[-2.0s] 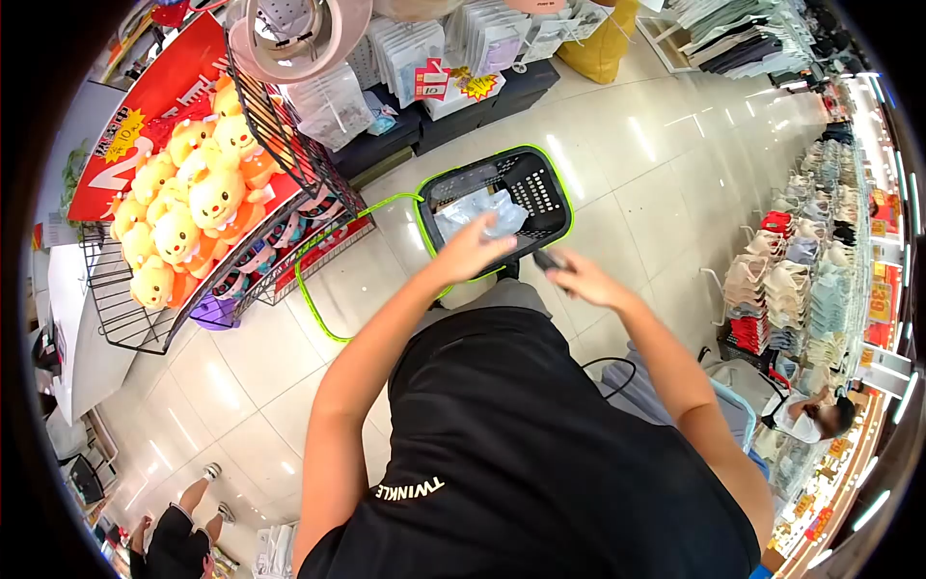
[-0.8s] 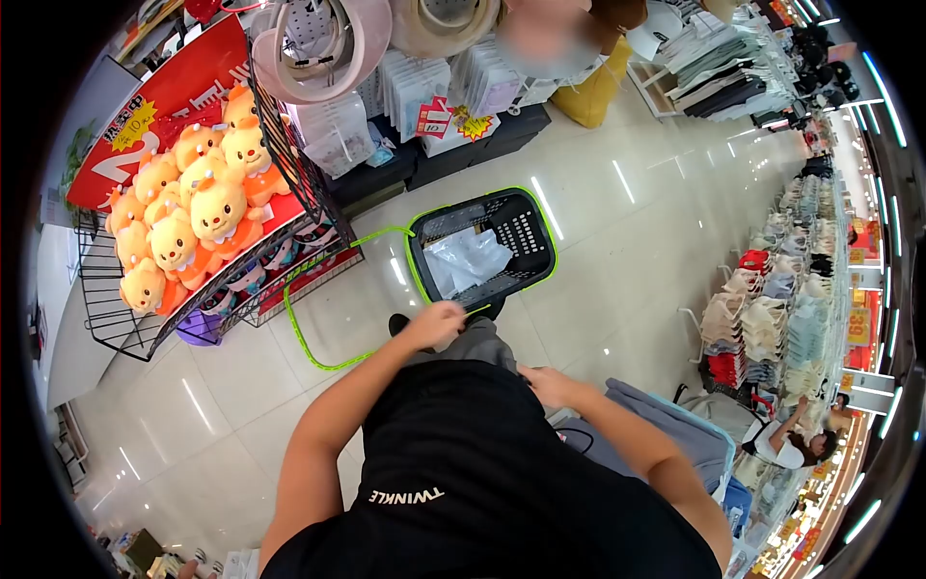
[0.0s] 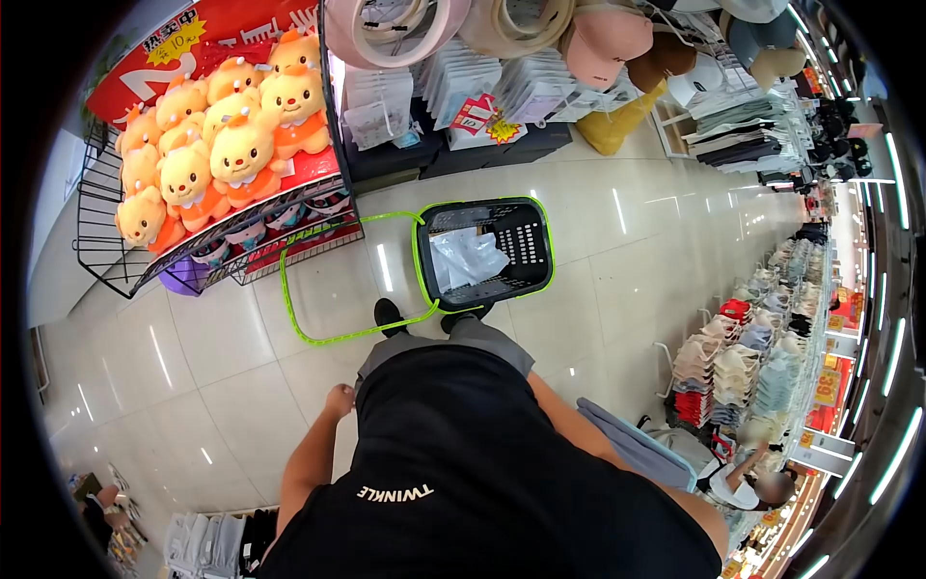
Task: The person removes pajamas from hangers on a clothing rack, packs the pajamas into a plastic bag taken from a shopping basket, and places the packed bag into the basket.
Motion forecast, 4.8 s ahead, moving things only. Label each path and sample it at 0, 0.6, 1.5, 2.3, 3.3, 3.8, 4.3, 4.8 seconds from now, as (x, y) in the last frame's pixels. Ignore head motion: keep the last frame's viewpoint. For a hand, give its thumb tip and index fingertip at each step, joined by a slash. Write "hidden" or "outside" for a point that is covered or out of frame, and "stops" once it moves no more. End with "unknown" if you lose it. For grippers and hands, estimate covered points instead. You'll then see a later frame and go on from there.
left hand: (350, 392)/(352, 394) (330, 322)/(322, 319) (310, 329)/(308, 334) (354, 285)/(352, 297) (283, 327)/(278, 327) (284, 320)/(269, 322) (320, 255)/(327, 254) (818, 416)/(779, 412)
right hand: (510, 349)/(506, 343) (559, 401)/(555, 398) (573, 422)/(576, 421) (537, 359)/(536, 352) (515, 360)/(515, 353) (545, 367)/(543, 364) (558, 368)/(557, 366) (586, 311)/(583, 310)

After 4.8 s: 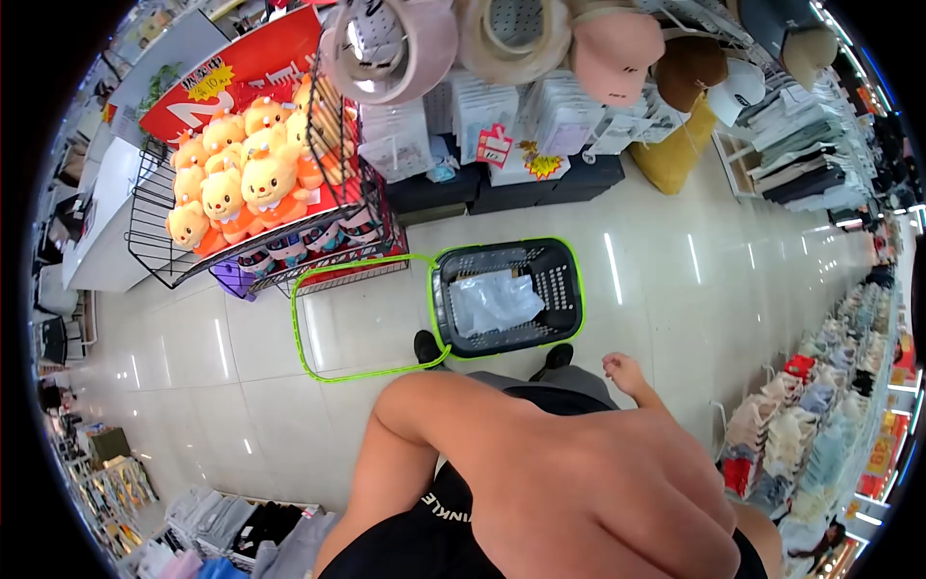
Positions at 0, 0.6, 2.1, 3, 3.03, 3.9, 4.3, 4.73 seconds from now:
right hand: (608, 364)/(606, 362) (641, 378)/(642, 381) (659, 325)/(636, 318) (594, 415)/(578, 393) (582, 398)/(570, 378) (612, 234)/(603, 217) (647, 229)/(642, 229) (645, 236)/(642, 235)

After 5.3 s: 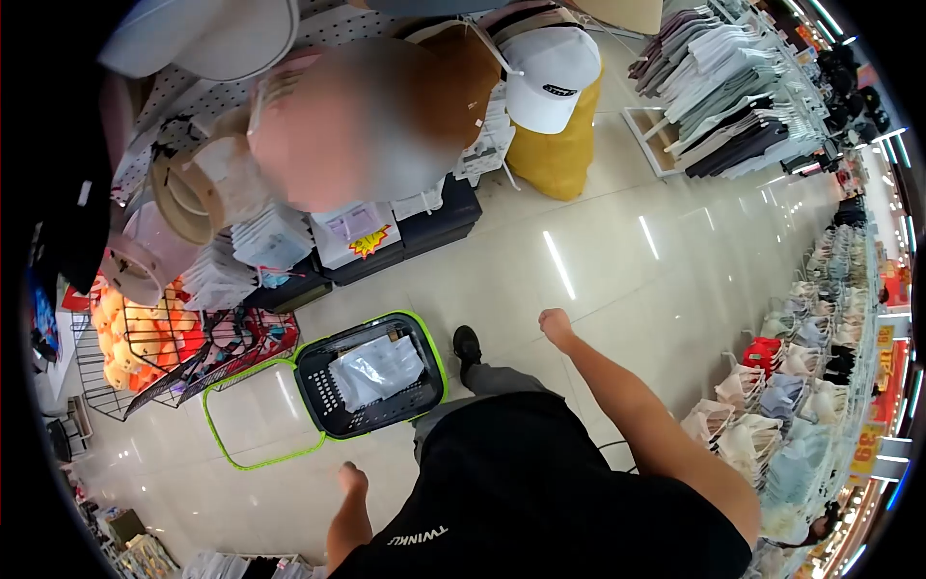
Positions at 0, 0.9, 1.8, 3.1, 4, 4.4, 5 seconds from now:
black shopping basket with green handle: (370, 375) (370, 375) (370, 375) (376, 377) (377, 399) (415, 401) (425, 478)
left hand: (353, 470)/(355, 470) (408, 434)/(408, 435) (302, 491)/(294, 489) (229, 441)/(220, 442) (252, 446)/(257, 451) (274, 395)/(265, 394) (327, 458)/(321, 457)
right hand: (541, 319)/(538, 326) (469, 178)/(464, 178) (472, 369)/(471, 375) (441, 519)/(439, 516) (300, 518)/(312, 516) (288, 508)/(296, 510) (293, 533)/(297, 535)

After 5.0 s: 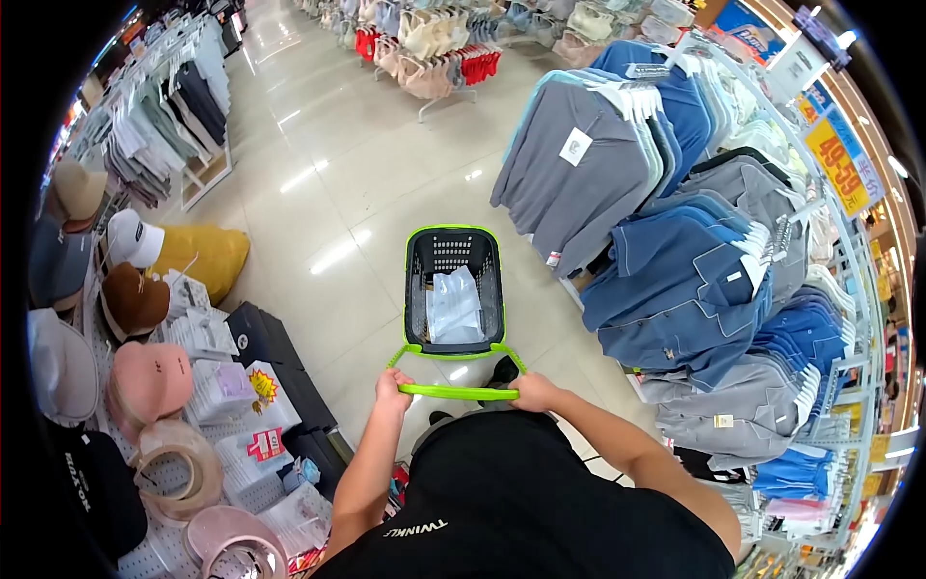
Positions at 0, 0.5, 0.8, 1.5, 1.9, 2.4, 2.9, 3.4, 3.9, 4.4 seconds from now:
black shopping basket with green handle: (453, 292) (466, 283) (460, 286) (457, 308) (458, 293) (446, 299) (448, 288) (435, 313) (439, 313) (450, 299)
left hand: (396, 367)/(393, 372) (403, 356)/(393, 361) outside/(110, 135) outside/(152, 266) unknown
right hand: (511, 401)/(517, 398) (527, 392)/(531, 390) (525, 397)/(529, 391) (519, 410)/(523, 400) (513, 411)/(518, 401) (491, 428)/(493, 417) (480, 432)/(479, 422) (482, 435)/(484, 425) (472, 435)/(481, 425) (477, 430)/(493, 420)

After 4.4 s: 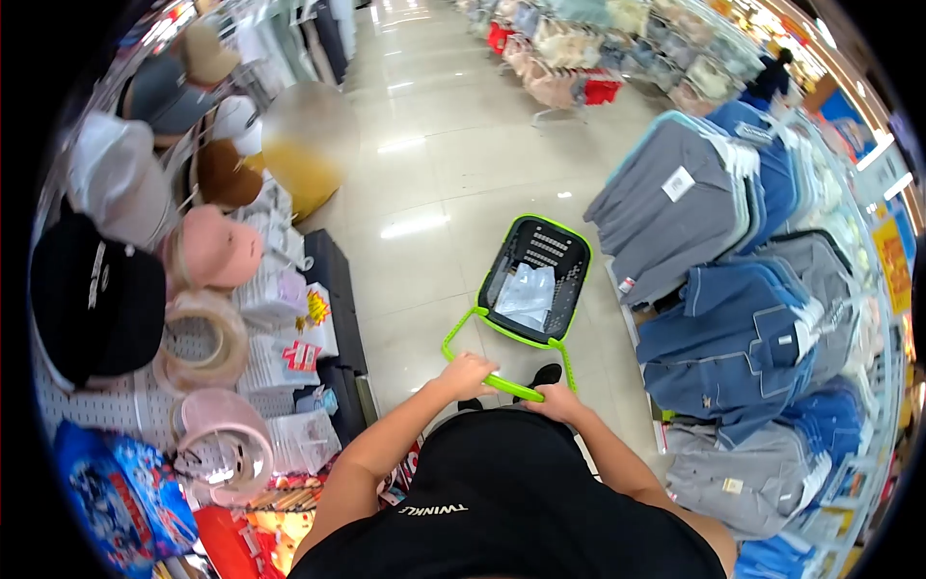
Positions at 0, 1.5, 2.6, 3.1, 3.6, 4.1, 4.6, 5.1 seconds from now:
black shopping basket with green handle: (534, 281) (563, 257) (597, 234) (565, 220) (578, 206) (590, 213) (605, 232) (609, 260)
left hand: (496, 393)/(496, 370) (531, 374)/(518, 362) (545, 286)/(541, 282) (517, 223)/(523, 222) (566, 192)/(570, 192) (547, 155)/(552, 154) (526, 140)/(527, 138) (535, 139)/(525, 129)
right hand: (524, 403)/(540, 401) (563, 400)/(566, 393) (581, 317)/(587, 325) (528, 253)/(528, 272) (532, 208)/(520, 217) (524, 150)/(525, 157) (604, 260)/(600, 262) (704, 258)/(710, 260)

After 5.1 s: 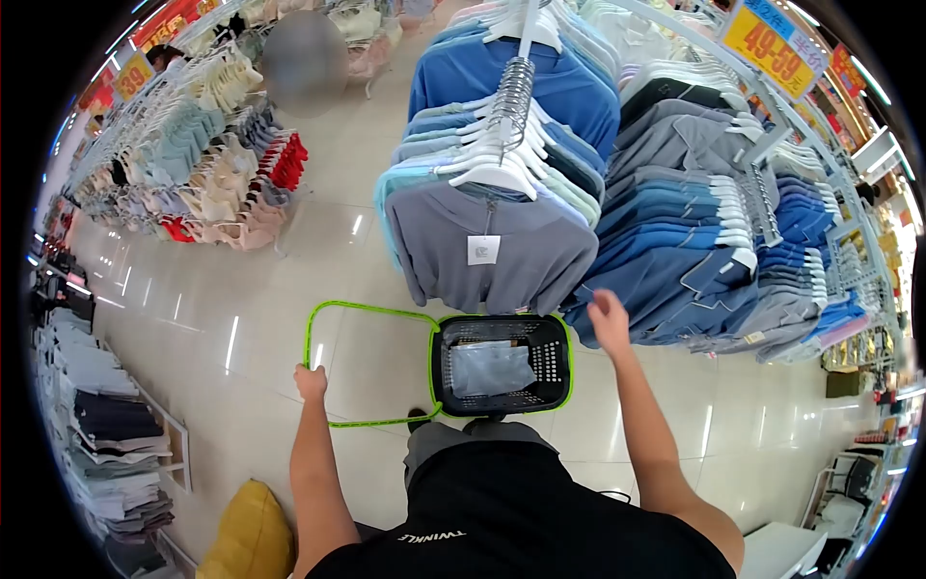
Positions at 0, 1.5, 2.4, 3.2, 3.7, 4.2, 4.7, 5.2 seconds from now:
grey zip-up top on white hanger: (489, 252) (481, 266) (511, 318) (480, 272) (478, 257) stops
left hand: (320, 368)/(302, 366) (410, 272)/(407, 260) (435, 260)/(427, 248) (378, 306)/(379, 310) (421, 441)/(417, 443) (405, 469)/(402, 469) (421, 427)/(421, 425) (425, 452)/(423, 450)
right hand: (592, 305)/(597, 294) (512, 335)/(525, 331) (527, 388)/(532, 388) (587, 308)/(589, 306) (569, 406)/(573, 414) (556, 464)/(554, 465) (554, 467)/(552, 467) (562, 481)/(560, 482)

